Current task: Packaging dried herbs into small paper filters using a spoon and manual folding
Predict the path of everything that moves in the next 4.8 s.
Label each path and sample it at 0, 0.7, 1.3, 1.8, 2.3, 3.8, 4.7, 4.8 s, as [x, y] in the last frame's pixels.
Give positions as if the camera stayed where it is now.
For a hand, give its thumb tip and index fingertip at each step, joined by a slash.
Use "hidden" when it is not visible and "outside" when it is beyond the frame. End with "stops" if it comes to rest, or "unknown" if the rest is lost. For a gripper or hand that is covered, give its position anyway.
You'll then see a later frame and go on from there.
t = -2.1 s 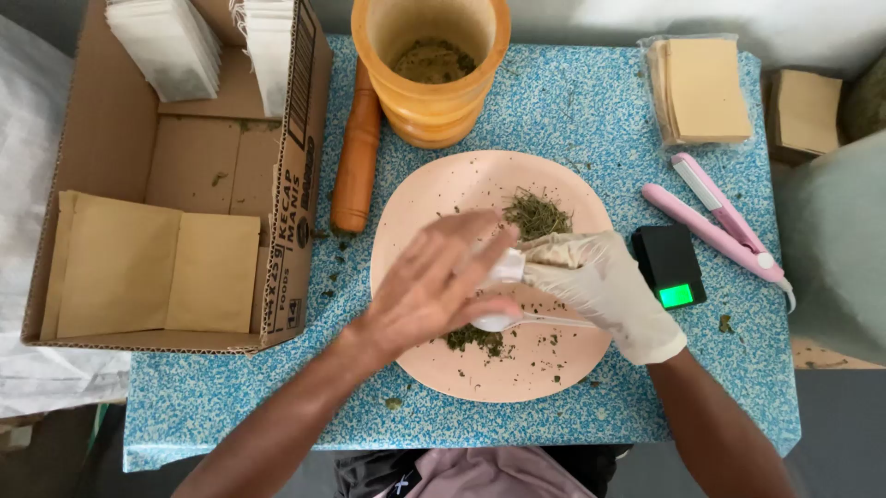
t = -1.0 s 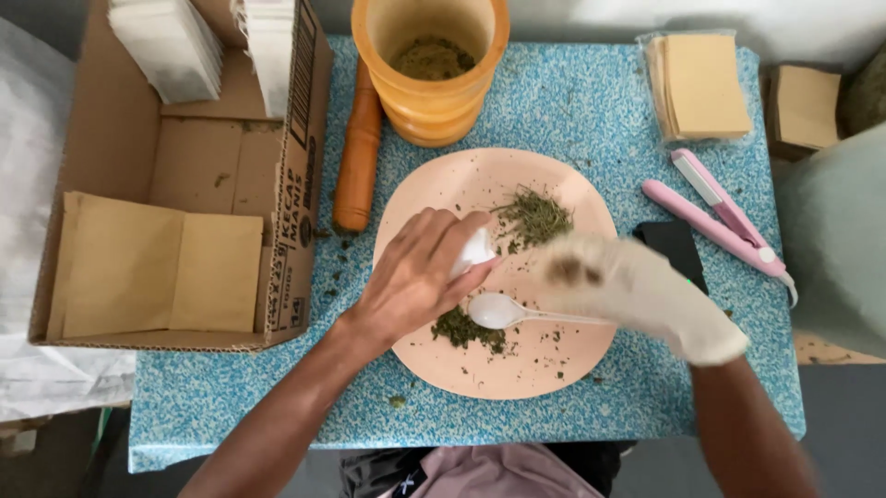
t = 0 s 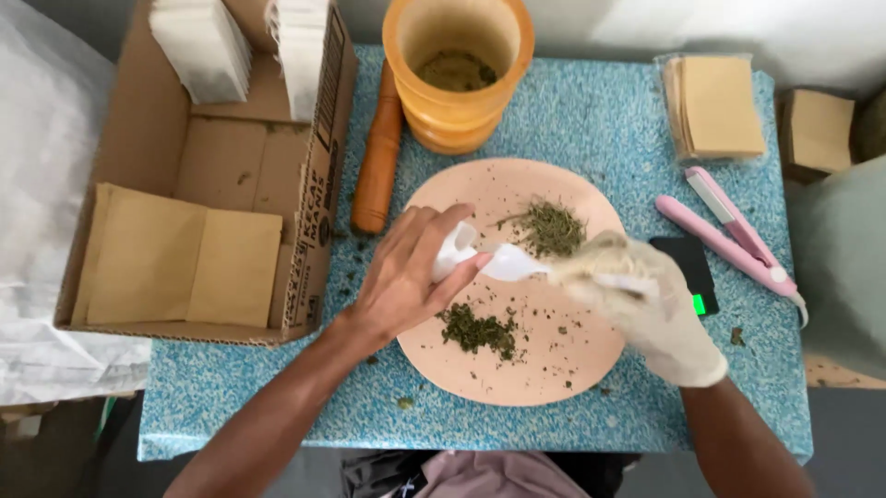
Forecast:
white plastic spoon: [545, 270] [523, 286] [522, 285] [534, 273] [546, 256] [542, 263] [522, 273] [520, 280]
right hand: [554, 330]/[540, 270] [540, 282]/[527, 272] [540, 285]/[523, 276] [550, 275]/[535, 262] [566, 260]/[556, 248] [563, 268]/[554, 254] [536, 280]/[524, 257] [540, 288]/[526, 264]

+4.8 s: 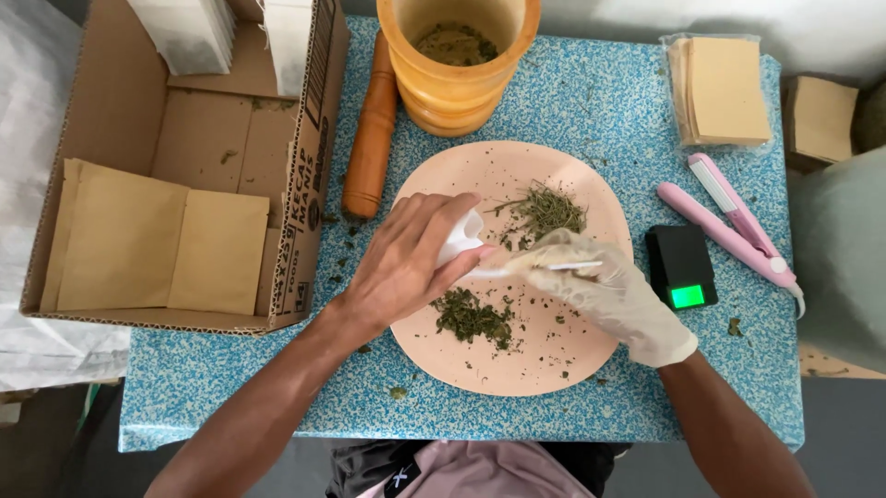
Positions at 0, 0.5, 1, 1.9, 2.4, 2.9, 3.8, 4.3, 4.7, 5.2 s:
small white paper filter bag: [461, 237] [450, 227] [457, 236] [464, 241] [464, 243] [478, 261] [480, 261] [469, 237] stops
white plastic spoon: [519, 270] [530, 273] [527, 270] [541, 292] [539, 275] [589, 236] [547, 272] [593, 228] [503, 294] [514, 309]
left hand: [484, 253]/[481, 197] [475, 242]/[469, 187] [476, 247]/[479, 200] [486, 259]/[485, 207] [488, 266]/[483, 204] [502, 291]/[497, 219] [505, 293]/[497, 218] [492, 260]/[483, 200] stops
right hand: [539, 278]/[524, 253] [546, 287]/[532, 264] [546, 266]/[534, 250] [555, 267]/[545, 267] [553, 249]/[542, 256] [635, 211]/[618, 224] [518, 262]/[514, 259] [624, 212]/[600, 213] [512, 278]/[497, 285] [523, 287]/[506, 292]

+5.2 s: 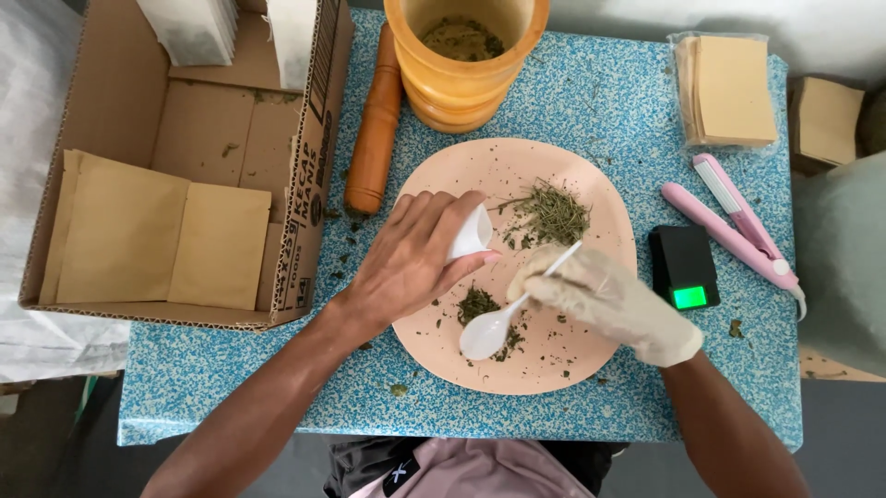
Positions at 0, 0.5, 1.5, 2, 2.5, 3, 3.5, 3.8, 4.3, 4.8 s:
small white paper filter bag: [471, 232] [470, 234] [473, 239] [480, 252] [478, 248] [476, 252] [478, 246] stops
white plastic spoon: [516, 306] [516, 259] [550, 271] [591, 211] [544, 227] [553, 262] [585, 279] [549, 282] [538, 303] [534, 287]
left hand: [494, 255]/[485, 195] [494, 258]/[484, 197] [496, 267]/[487, 205] [504, 290]/[492, 215] [503, 283]/[487, 207] [505, 287]/[490, 211] [502, 280]/[486, 208] [501, 274]/[492, 205] stops
right hand: [526, 284]/[508, 289] [545, 244]/[524, 245] [572, 239]/[551, 239] [637, 184]/[624, 193] [551, 219]/[539, 214] [585, 283]/[573, 245] [601, 247]/[582, 266] [574, 260]/[541, 254] [565, 286]/[541, 290] [549, 268]/[534, 271]

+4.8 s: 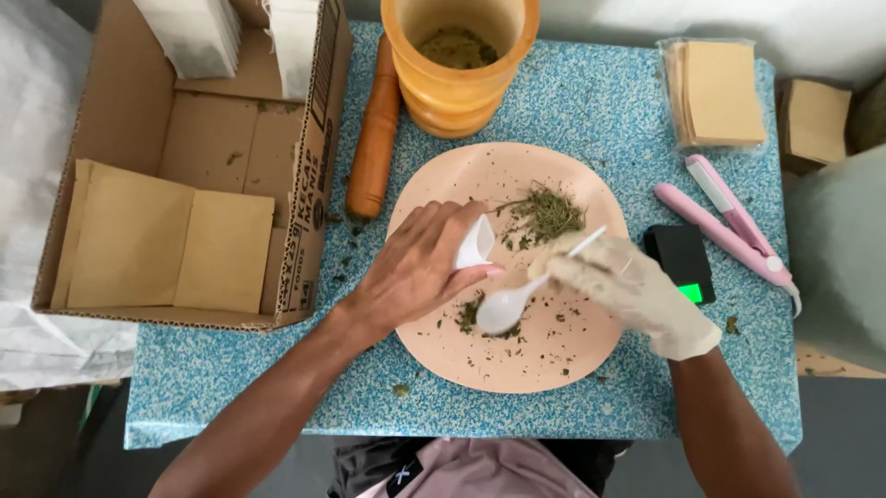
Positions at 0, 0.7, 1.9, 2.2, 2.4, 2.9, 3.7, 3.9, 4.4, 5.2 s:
small white paper filter bag: [475, 245] [476, 245] [480, 261] [487, 269] [486, 267] [479, 260] [467, 238] stops
white plastic spoon: [533, 286] [546, 271] [592, 252] [592, 245] [568, 245] [543, 276] [528, 294] [524, 307] [555, 252] [551, 292]
left hand: [502, 271]/[490, 207] [502, 272]/[491, 206] [502, 303]/[483, 231] [507, 315]/[493, 236] [507, 314]/[492, 235] [507, 303]/[488, 227] [494, 272]/[473, 209] [495, 272]/[476, 209] [491, 271]/[471, 209] [499, 277]/[481, 212]
right hand: [548, 267]/[533, 271] [570, 264]/[550, 260] [634, 229]/[616, 233] [636, 224]/[613, 229] [607, 228]/[578, 230] [562, 283]/[543, 273] [540, 267]/[529, 274] [528, 289]/[516, 294] [577, 237]/[561, 236] [569, 278]/[552, 278]

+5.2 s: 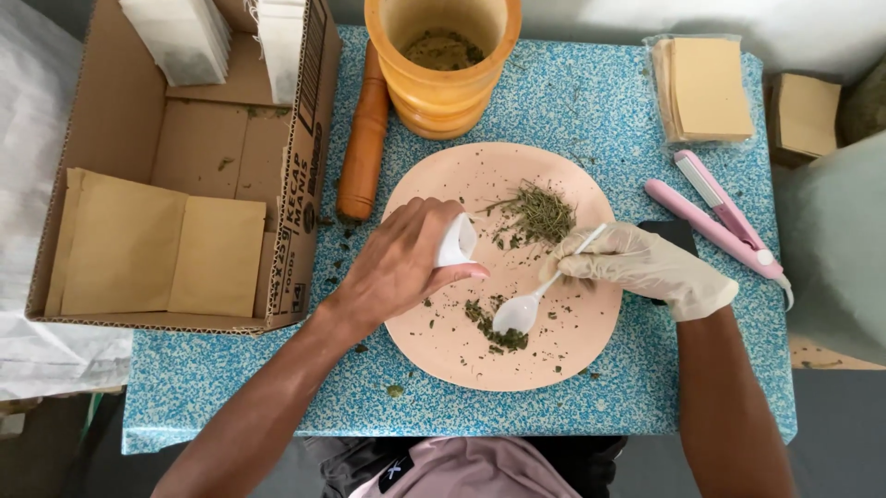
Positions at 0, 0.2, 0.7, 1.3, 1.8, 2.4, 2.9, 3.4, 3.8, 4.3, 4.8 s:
small white paper filter bag: [457, 242] [461, 245] [464, 254] [470, 261] [464, 255] [458, 240] stops
white plastic spoon: [541, 289] [534, 296] [562, 250] [548, 238] [508, 272] [520, 276] [534, 299] [561, 298] [549, 286] [535, 269] [536, 275]
left hand: [487, 274]/[467, 211] [490, 277]/[472, 216] [490, 285]/[476, 227] [495, 301]/[476, 232] [487, 287]/[469, 222] [482, 269]/[468, 209] [482, 270]/[467, 210] [486, 277]/[462, 213] stops
right hand: [558, 275]/[542, 274] [545, 278]/[528, 272] [586, 222]/[571, 225] [578, 230]/[551, 226] [524, 313]/[513, 275] [535, 253]/[524, 263] [548, 280]/[533, 289] [670, 238]/[596, 253] [572, 272]/[553, 288] [567, 259]/[537, 268] [571, 259]/[544, 276]

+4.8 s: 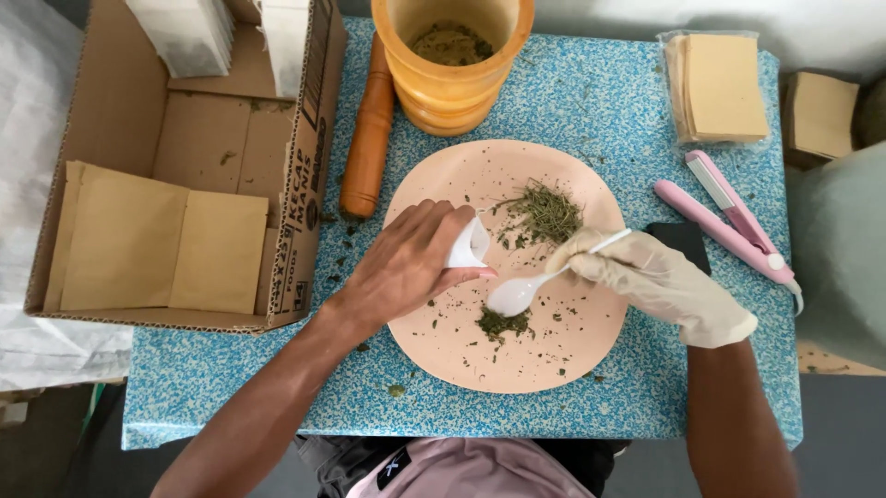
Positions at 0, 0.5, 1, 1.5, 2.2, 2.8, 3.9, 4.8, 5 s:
small white paper filter bag: [468, 245] [469, 244] [470, 247] [472, 246] [480, 263] [468, 240] stops
white plastic spoon: [545, 277] [544, 285] [522, 290] [587, 243] [528, 262] [569, 234] [554, 241] [525, 294] [536, 281]
left hand: [492, 280]/[472, 215] [492, 273]/[479, 215] [491, 274]/[484, 215] [494, 278]/[472, 214] [502, 298]/[487, 230] [492, 269]/[471, 211] [491, 270]/[467, 211] [487, 263]/[475, 210] [480, 261]/[469, 210]
right hand: [582, 261]/[553, 278] [560, 256]/[541, 261] [545, 271]/[526, 281] [632, 223]/[607, 230] [545, 265]/[527, 259] [597, 206]/[569, 220] [582, 241]/[555, 238] [542, 273]/[523, 271] [562, 261]/[540, 266]

